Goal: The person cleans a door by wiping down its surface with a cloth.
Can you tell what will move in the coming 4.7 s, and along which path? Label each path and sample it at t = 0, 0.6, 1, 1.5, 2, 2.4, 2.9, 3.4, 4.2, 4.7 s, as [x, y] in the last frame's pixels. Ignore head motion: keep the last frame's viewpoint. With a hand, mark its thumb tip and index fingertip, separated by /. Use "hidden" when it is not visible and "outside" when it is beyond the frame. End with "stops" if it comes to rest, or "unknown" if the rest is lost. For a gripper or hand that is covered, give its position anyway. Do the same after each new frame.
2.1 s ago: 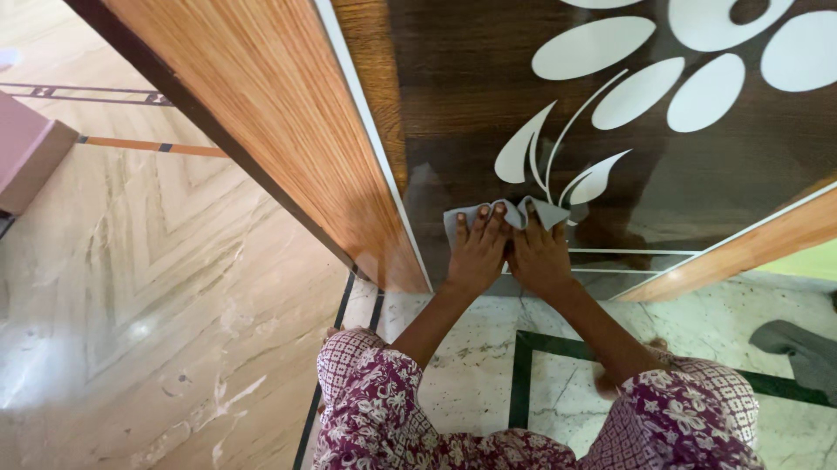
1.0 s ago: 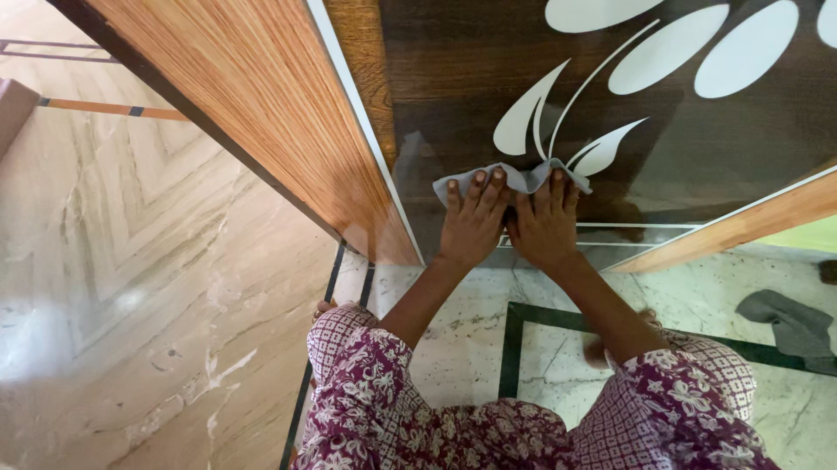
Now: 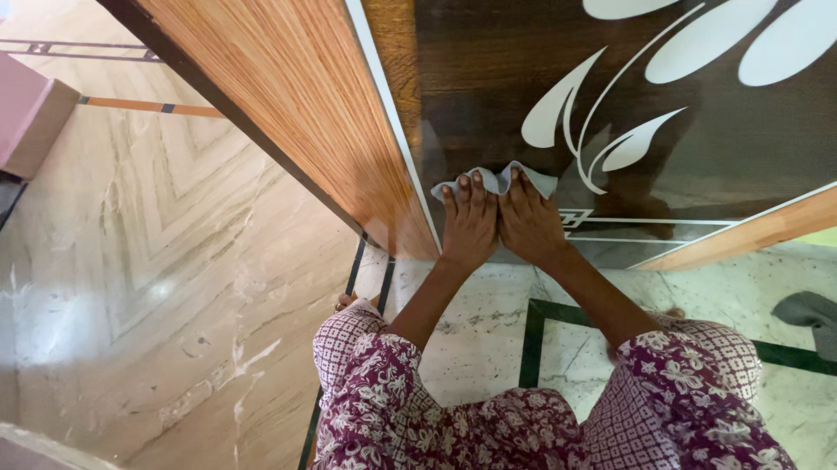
light grey cleaning cloth: [497, 185] [599, 162] [731, 167] outside outside outside outside [411, 87] outside [730, 165]
left hand: [494, 217]/[489, 190] [578, 200]/[591, 165] [684, 180]/[728, 146] outside outside outside outside [417, 75]/[288, 60] outside [703, 180]/[798, 148]
right hand: [500, 211]/[505, 189] [587, 192]/[632, 158] [698, 188]/[799, 155] [713, 194]/[833, 167] outside outside outside [834, 182]/outside [619, 257]/[639, 251] [659, 211]/[708, 194]

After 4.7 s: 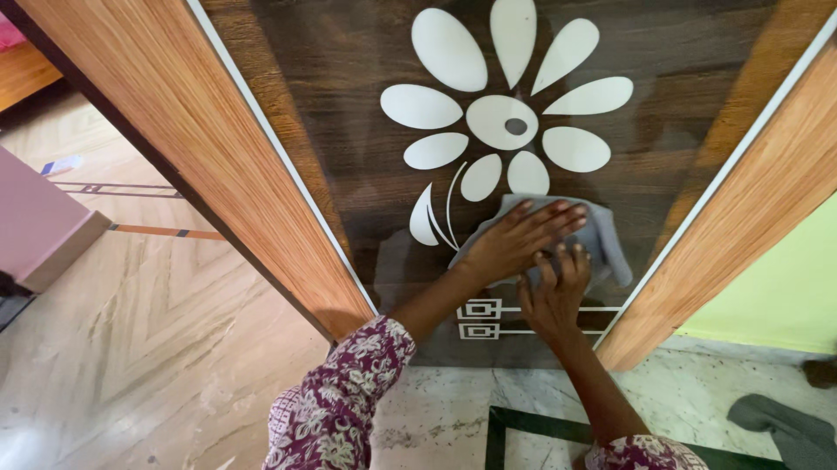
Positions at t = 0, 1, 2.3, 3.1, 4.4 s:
light grey cleaning cloth: [556, 238] [449, 265] [460, 253] [453, 260] [445, 256]
left hand: [550, 251]/[584, 223] [438, 290]/[441, 268] [461, 303]/[439, 263] [447, 295]/[440, 273] [434, 273]/[437, 252]
right hand: [524, 275]/[541, 257] [443, 285]/[448, 264] [445, 268]/[460, 241] [446, 276]/[451, 249] [443, 279]/[449, 259]

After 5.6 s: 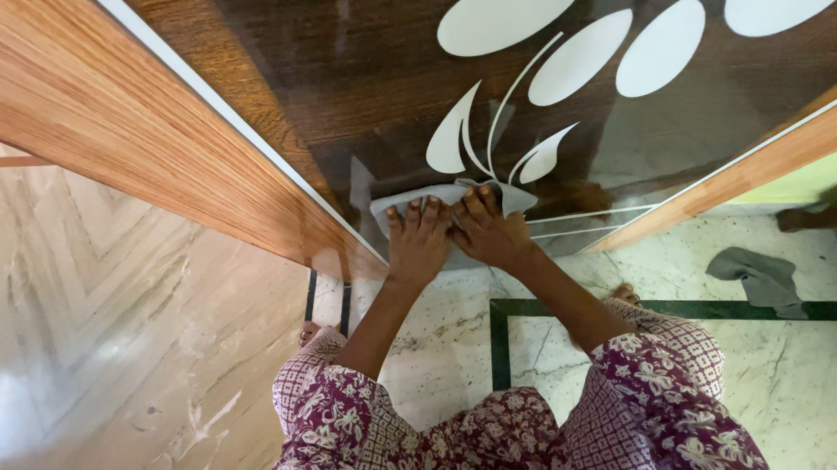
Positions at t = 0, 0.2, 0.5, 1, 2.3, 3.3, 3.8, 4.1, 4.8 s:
light grey cleaning cloth: [451, 201] [450, 193] [453, 209] [449, 207] [446, 213] [446, 227] [447, 220] [442, 227] [452, 224]
left hand: [446, 228]/[444, 205] [445, 216]/[434, 190] [451, 229]/[441, 207] [444, 227]/[436, 207] [453, 235]/[432, 202] [450, 249]/[432, 223] [449, 243]/[431, 219] [445, 244]/[425, 221] [449, 245]/[432, 222]
right hand: [452, 232]/[457, 205] [454, 221]/[462, 186] [456, 236]/[454, 212] [451, 233]/[451, 206] [456, 234]/[450, 212] [455, 250]/[453, 229] [449, 245]/[445, 222] [446, 248]/[441, 226] [457, 252]/[454, 231]

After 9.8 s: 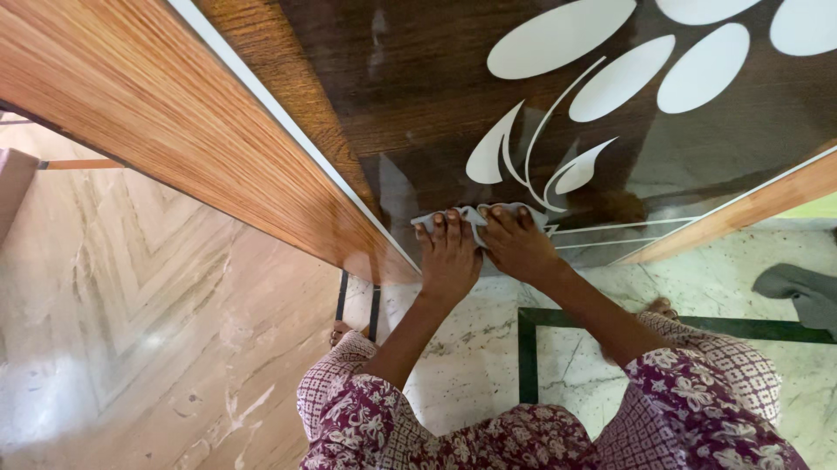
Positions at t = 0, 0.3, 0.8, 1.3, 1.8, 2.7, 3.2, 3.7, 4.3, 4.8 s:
light grey cleaning cloth: [476, 222] [472, 213] [469, 221] [471, 222] [481, 226] [483, 223] [480, 218] [478, 220] [481, 216] [611, 216]
left hand: [477, 248]/[462, 219] [466, 233]/[448, 206] [465, 242]/[453, 215] [468, 241]/[458, 216] [476, 250]/[463, 223] [479, 251]/[466, 222] [476, 248]/[464, 219] [475, 245]/[461, 219] [481, 240]/[466, 213] [647, 228]/[695, 200]
right hand: [485, 251]/[478, 224] [488, 239]/[481, 215] [481, 246]/[475, 221] [481, 249]/[474, 223] [486, 252]/[484, 228] [488, 254]/[488, 225] [481, 251]/[483, 221] [483, 249]/[480, 221] [486, 244]/[485, 215] [544, 222]/[580, 190]

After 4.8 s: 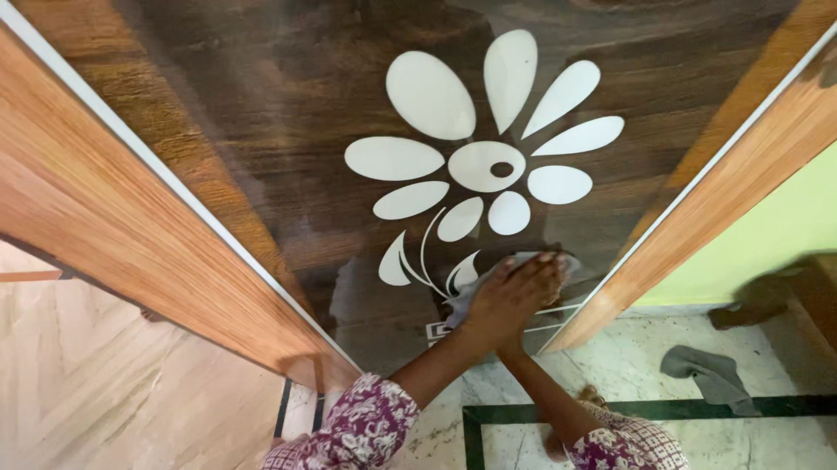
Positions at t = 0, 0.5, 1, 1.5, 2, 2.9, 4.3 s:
light grey cleaning cloth: [513, 282] [545, 263] [535, 271] [536, 271] [597, 125] [625, 194] [161, 134]
left hand: [540, 289]/[565, 264] [583, 264]/[619, 235] [565, 281]/[603, 252] [562, 287]/[600, 261] [559, 192]/[594, 104] [581, 229]/[627, 163] [173, 119]/outside
right hand: [464, 292]/[487, 263] [497, 269]/[528, 240] [493, 277]/[527, 251] [493, 274]/[532, 246] [542, 172]/[634, 92] [660, 168]/[720, 150] [85, 71]/outside

